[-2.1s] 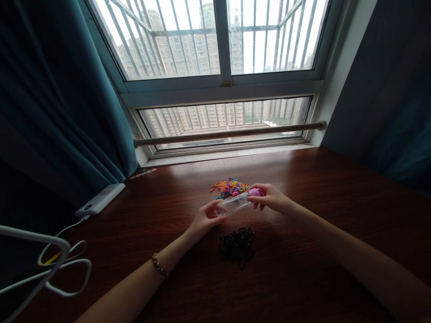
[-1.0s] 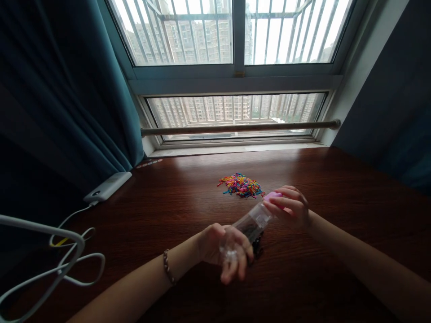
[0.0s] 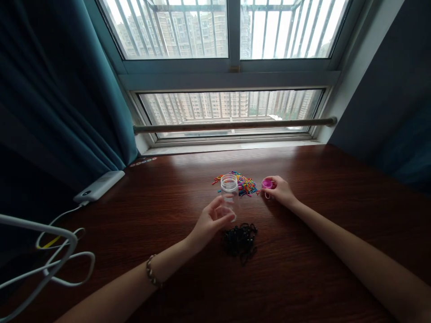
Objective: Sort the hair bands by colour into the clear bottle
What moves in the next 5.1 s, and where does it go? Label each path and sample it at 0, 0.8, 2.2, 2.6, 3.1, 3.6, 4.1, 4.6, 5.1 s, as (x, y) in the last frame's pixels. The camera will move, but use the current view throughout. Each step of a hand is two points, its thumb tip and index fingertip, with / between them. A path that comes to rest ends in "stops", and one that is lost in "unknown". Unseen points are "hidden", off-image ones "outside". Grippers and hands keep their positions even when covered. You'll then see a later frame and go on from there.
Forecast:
clear plastic bottle: (229, 197) (234, 203) (292, 194) stops
left hand: (234, 216)/(233, 199) (236, 219)/(233, 203) (235, 219)/(240, 214) (235, 220)/(240, 218) (234, 219)/(236, 217) (231, 254)/(230, 234) (233, 236)/(235, 232) (236, 235)/(238, 232) (237, 237)/(240, 226)
right hand: (263, 189)/(264, 180) (261, 192)/(260, 178) (292, 202)/(296, 191) (287, 207)/(295, 187) (294, 205)/(315, 181) (242, 261)/(232, 231) (243, 240)/(237, 234) (245, 235)/(240, 234) (247, 234)/(244, 233)

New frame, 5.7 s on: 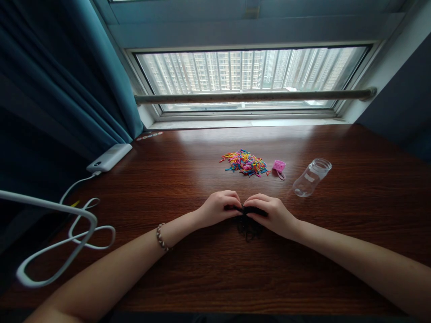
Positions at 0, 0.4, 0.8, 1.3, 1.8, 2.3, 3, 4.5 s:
small bunch of black hair bands: hidden hidden hidden hidden (245, 211) (251, 205) (249, 199) (328, 153)
left hand: (242, 213)/(243, 212) (243, 213)/(241, 195) (242, 211)/(243, 205) (241, 211)/(243, 212) (242, 210)/(243, 211) (246, 210)/(249, 204) (246, 204)/(242, 201) (241, 205)/(242, 205)
right hand: (251, 215)/(244, 209) (250, 213)/(246, 211) (251, 213)/(246, 212) (252, 213)/(242, 202) (253, 214)/(247, 211) (252, 206)/(250, 204) (247, 207)/(244, 198) (334, 152)/(332, 153)

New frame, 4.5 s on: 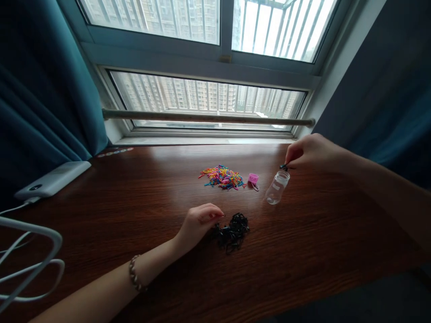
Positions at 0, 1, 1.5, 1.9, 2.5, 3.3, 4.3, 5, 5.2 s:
small bunch of black hair bands: (284, 167) (279, 176) (271, 197) stops
small bunch of black hair bands: hidden hidden hidden hidden hidden (217, 229) (217, 209) (284, 172) (283, 174)
left hand: (221, 218)/(222, 218) (221, 220)/(224, 220) (221, 220)/(223, 221) (222, 219)/(223, 219) (224, 222)/(225, 224) (219, 234)/(221, 229) (222, 209)/(218, 208) (282, 170)/(283, 170) (282, 171)/(284, 173)
right hand: (288, 166)/(287, 166) (283, 172)/(282, 175) (284, 172)/(279, 173) (284, 171)/(279, 173) (256, 209)/(256, 212) (247, 222)/(245, 225) (248, 226)/(245, 228) stops

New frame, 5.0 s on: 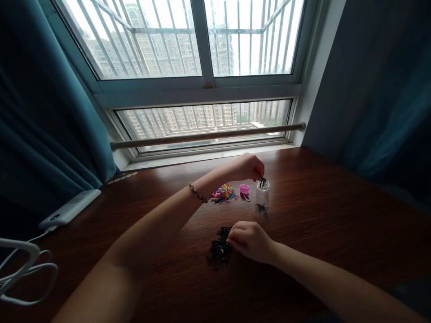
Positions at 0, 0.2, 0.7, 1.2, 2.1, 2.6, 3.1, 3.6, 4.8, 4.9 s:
small bunch of black hair bands: (263, 182) (263, 184) (261, 206) hidden hidden hidden hidden hidden hidden hidden
small bunch of black hair bands: hidden hidden hidden hidden (223, 231) (219, 230) (219, 227) (217, 225) (259, 176) (263, 177)
left hand: (261, 181)/(262, 180) (262, 182)/(264, 183) (262, 182)/(268, 180) (236, 200)/(239, 203) (219, 235)/(222, 231) (217, 232)/(216, 235) (216, 228)/(218, 228) (216, 229)/(217, 237) (212, 229)/(221, 224) (213, 228)/(221, 225)
right hand: (231, 241)/(232, 244) (231, 242)/(231, 245) (230, 243)/(230, 245) (265, 221)/(259, 226) (230, 228)/(227, 232) (224, 235)/(222, 233) (222, 230)/(221, 229) (219, 225)/(219, 224) (259, 176)/(257, 175) (265, 176)/(264, 176)

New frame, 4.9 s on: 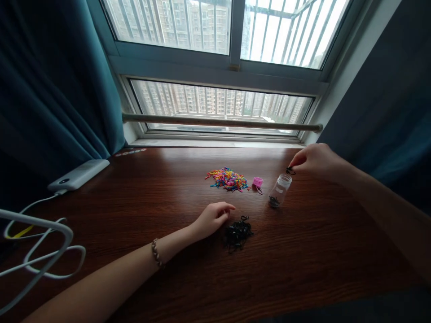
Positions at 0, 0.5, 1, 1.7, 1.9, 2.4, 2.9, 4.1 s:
small bunch of black hair bands: (290, 170) (285, 178) (284, 179) (282, 181) (283, 181) (285, 183) hidden hidden
left hand: (230, 213)/(236, 211) (231, 215)/(236, 214) (230, 216)/(236, 216) (230, 216)/(236, 217) (230, 216)/(236, 217) (231, 215)/(236, 217) (233, 223)/(236, 222) (237, 221)/(236, 219)
right hand: (293, 170)/(290, 170) (289, 175)/(284, 176) (289, 176)/(285, 177) (283, 180)/(280, 177) (289, 178)/(279, 177) (289, 180)/(284, 180) (289, 177)/(283, 177) (239, 225)/(236, 220)

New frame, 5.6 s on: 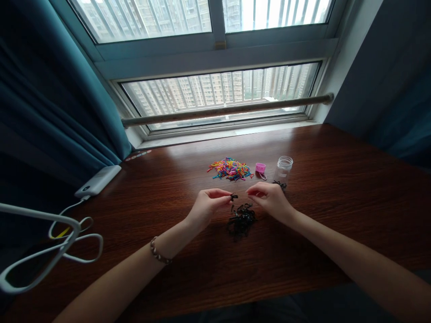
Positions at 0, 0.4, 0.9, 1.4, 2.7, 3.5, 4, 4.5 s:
small bunch of black hair bands: (234, 197) (250, 166) (289, 157) (285, 163) hidden hidden hidden hidden
small bunch of black hair bands: hidden (243, 210) (242, 208) (242, 209) (280, 156) hidden hidden hidden
left hand: (232, 199)/(232, 195) (247, 168)/(249, 164) (288, 154)/(292, 157) (286, 158)/(288, 159) (232, 201)/(234, 203) (232, 202)/(235, 203) (232, 217)/(233, 205) (233, 225)/(234, 223)
right hand: (248, 199)/(245, 196) (248, 213)/(245, 211) (249, 212)/(246, 212) (248, 212)/(246, 211) (283, 157)/(283, 160) (284, 155)/(284, 157) (245, 223)/(244, 213) (245, 222)/(243, 222)

